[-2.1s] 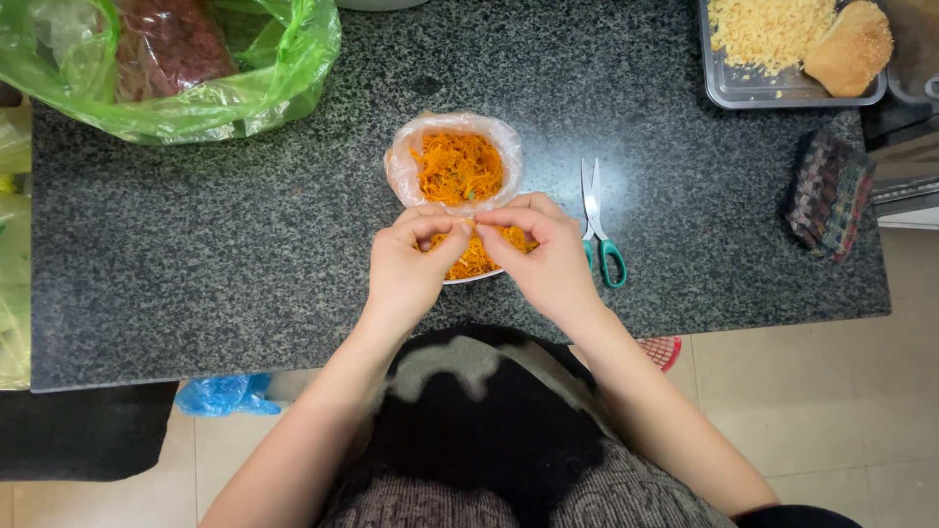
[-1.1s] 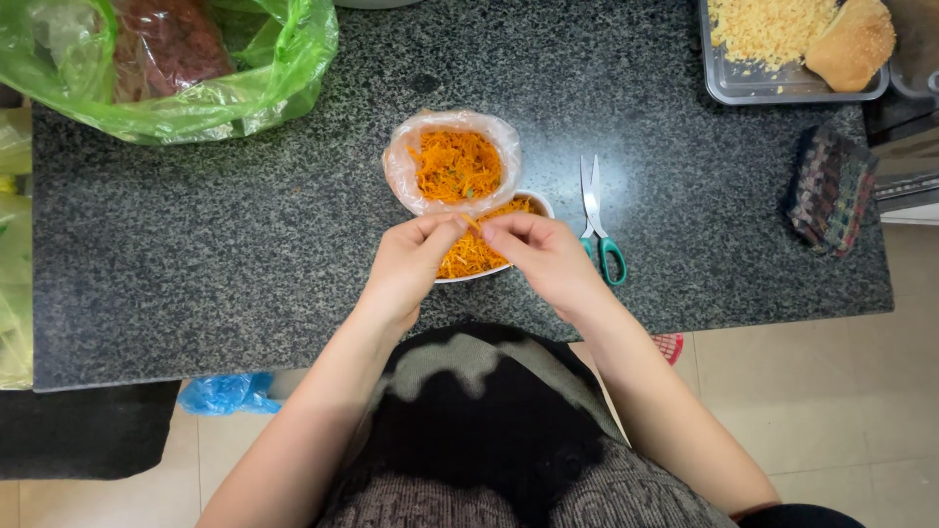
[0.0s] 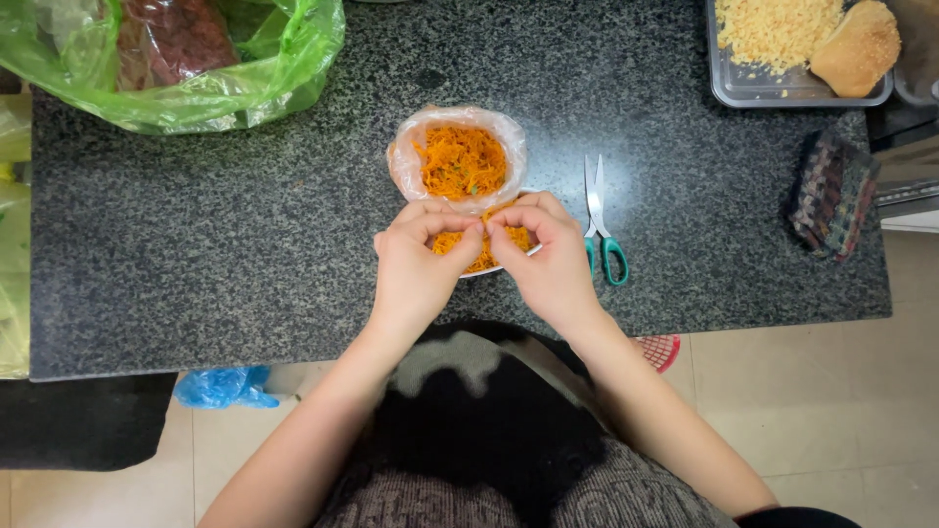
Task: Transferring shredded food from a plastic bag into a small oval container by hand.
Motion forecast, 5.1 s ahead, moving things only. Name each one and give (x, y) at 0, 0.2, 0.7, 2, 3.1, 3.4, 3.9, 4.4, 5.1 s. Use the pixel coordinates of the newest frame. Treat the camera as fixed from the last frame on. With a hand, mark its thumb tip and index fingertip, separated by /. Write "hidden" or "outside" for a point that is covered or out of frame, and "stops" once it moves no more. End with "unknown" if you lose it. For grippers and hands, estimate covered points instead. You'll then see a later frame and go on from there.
clump of orange shredded food: (486, 219) (482, 219) (464, 224) hidden hidden hidden hidden hidden hidden
clump of orange shredded food: hidden hidden hidden hidden (452, 168) (468, 171) (461, 168) (464, 195) (499, 206)
left hand: (480, 231)/(477, 222) (476, 234)/(475, 228) (455, 235)/(457, 233) (436, 229)/(434, 225) (444, 179)/(443, 173) (450, 180)/(451, 169) (449, 172)/(448, 170) (459, 198)/(455, 191) (489, 223)/(486, 209)
right hand: (488, 232)/(487, 228) (485, 230)/(484, 226) (530, 221)/(530, 214) (520, 234)/(516, 230) (516, 237)/(511, 226) (481, 181)/(483, 170) (472, 177)/(470, 166) (526, 221)/(535, 219) (511, 217)/(514, 207)

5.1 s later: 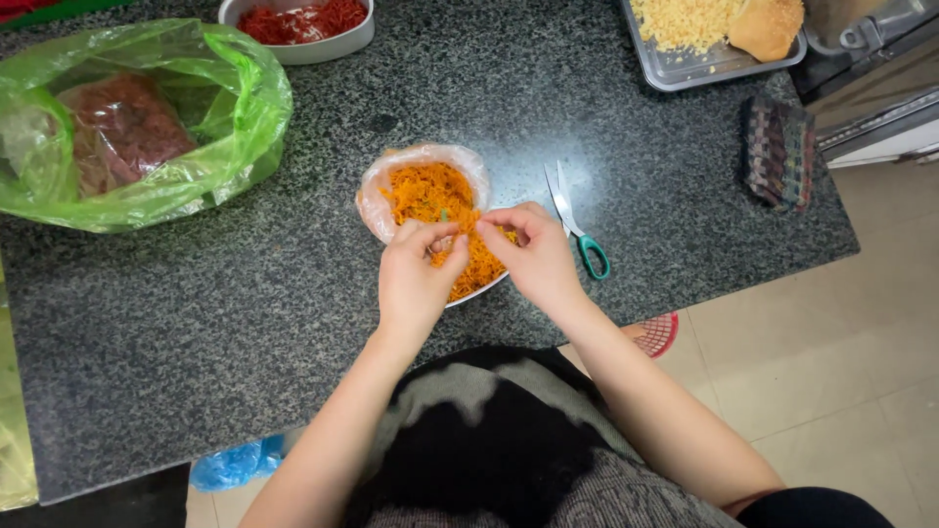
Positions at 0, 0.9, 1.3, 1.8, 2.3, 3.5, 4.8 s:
clump of orange shredded food: (468, 224) (475, 213) (483, 230) (481, 233) (454, 238) (453, 234) (480, 246)
left hand: (462, 242)/(456, 230) (440, 211)/(425, 204) (473, 244)/(470, 231) (473, 246)/(468, 247) (442, 229)/(447, 244) (447, 237)/(455, 230) (475, 263)/(475, 257)
right hand: (482, 232)/(483, 222) (477, 217)/(475, 214) (490, 244)/(490, 234) (489, 245)/(488, 235) (463, 245)/(454, 244) (485, 252)/(478, 251) (488, 247)/(484, 244)

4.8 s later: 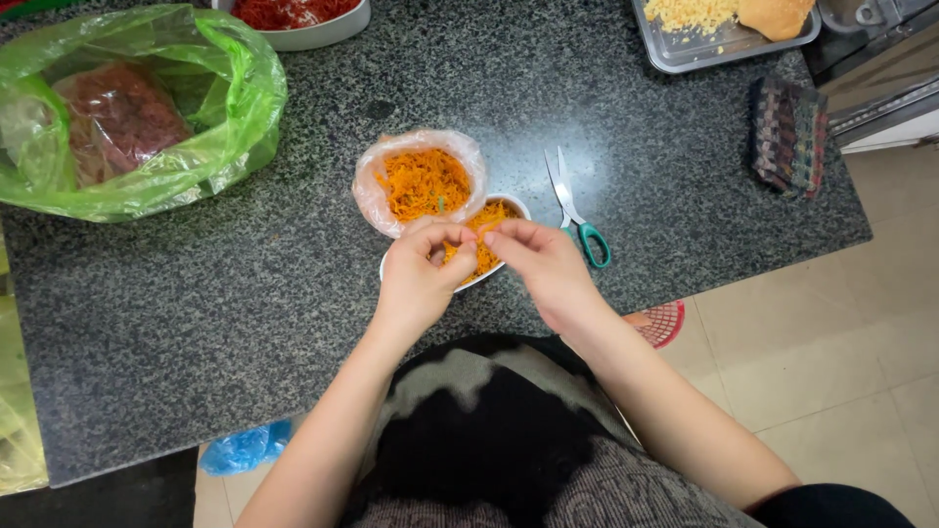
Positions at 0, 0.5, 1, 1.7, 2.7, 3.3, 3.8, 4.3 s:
right hand: (487, 236)/(483, 233) (505, 234)/(510, 228) (490, 244)/(495, 235) (507, 232)/(510, 224) (487, 244)/(485, 236) (491, 243)/(491, 238) (491, 244)/(490, 238) (500, 227)/(503, 215)

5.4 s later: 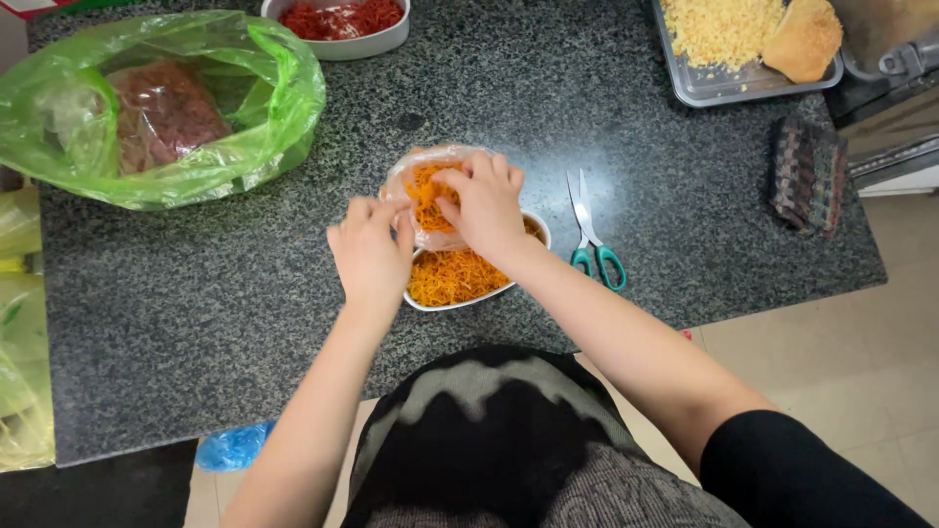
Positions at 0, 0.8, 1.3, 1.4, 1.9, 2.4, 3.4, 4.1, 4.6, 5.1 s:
clump of orange shredded food: hidden hidden hidden hidden hidden hidden (437, 211) (423, 215) (419, 217) (433, 219)
left hand: (406, 222)/(408, 211) (409, 188)/(402, 177) (396, 175)/(401, 148) (390, 172)/(384, 167) (403, 184)/(397, 168) (419, 190)/(408, 186) (429, 224)/(424, 214) (420, 225)/(420, 215) (417, 229)/(414, 221) (426, 236)/(421, 226)
right hand: (439, 204)/(437, 180) (445, 203)/(450, 187) (480, 202)/(480, 184) (507, 190)/(508, 176) (538, 207)/(540, 190) (494, 223)/(494, 207) (443, 216)/(444, 210) (427, 219)/(423, 214) (422, 220)/(422, 223) (452, 216)/(450, 211)

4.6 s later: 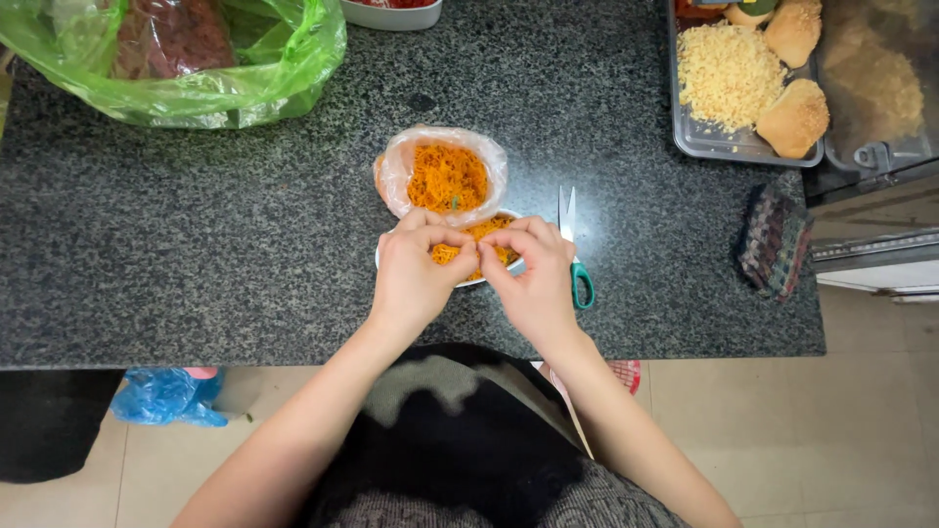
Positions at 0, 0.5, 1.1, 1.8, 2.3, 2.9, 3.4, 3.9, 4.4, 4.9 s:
clump of orange shredded food: (478, 241) (481, 243) (480, 251) (476, 263) (459, 267) hidden hidden hidden hidden hidden
clump of orange shredded food: hidden hidden hidden hidden hidden hidden hidden (419, 200) (393, 189) (446, 228)
left hand: (471, 251)/(469, 243) (470, 258)/(467, 247) (468, 260)/(466, 253) (477, 270)/(469, 270) (455, 274)/(445, 274) (399, 234)/(398, 231) (409, 214)/(392, 208) (411, 207)/(407, 208) (382, 195)/(384, 198) (441, 225)/(441, 223)
right hand: (482, 244)/(482, 248) (502, 246)/(500, 240) (501, 251)/(503, 246) (479, 259)/(476, 259) (504, 255)/(498, 249) (513, 244)/(509, 254) (498, 252)/(496, 245) (421, 221)/(428, 189) (436, 214)/(452, 180) (461, 236)/(454, 235)

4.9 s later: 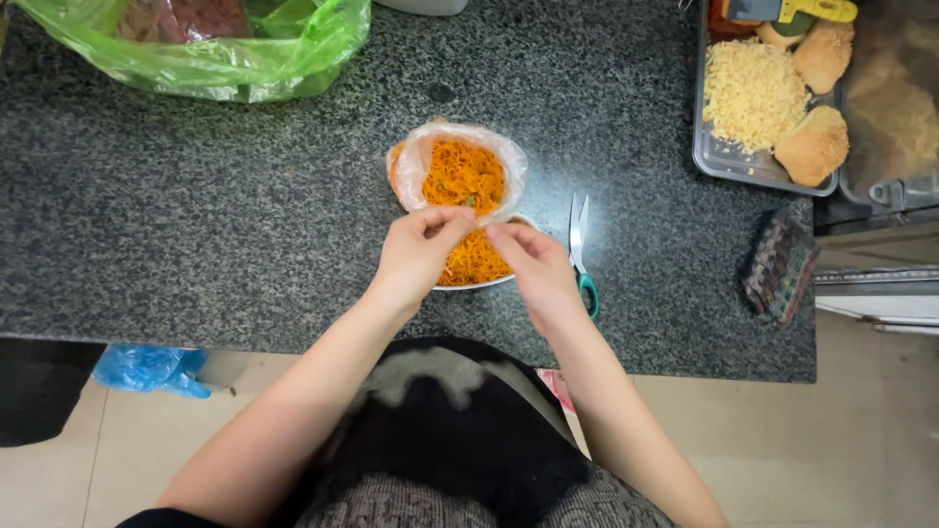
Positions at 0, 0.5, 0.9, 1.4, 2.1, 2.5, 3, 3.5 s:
clump of orange shredded food: (478, 221) (486, 234) (485, 234) (453, 209) (501, 236) (498, 233) (498, 233) (491, 235)
left hand: (474, 217)/(473, 215) (486, 227)/(484, 233) (481, 227)/(481, 245) (448, 200)/(450, 223) (492, 243)/(493, 245) (482, 252)/(488, 240) (491, 238)/(491, 233) (484, 241)/(483, 238)
right hand: (492, 231)/(485, 229) (504, 253)/(504, 250) (493, 261)/(495, 261) (511, 258)/(517, 256) (514, 239)/(511, 234) (530, 230)/(523, 225) (502, 250)/(504, 232) (524, 233)/(517, 229)

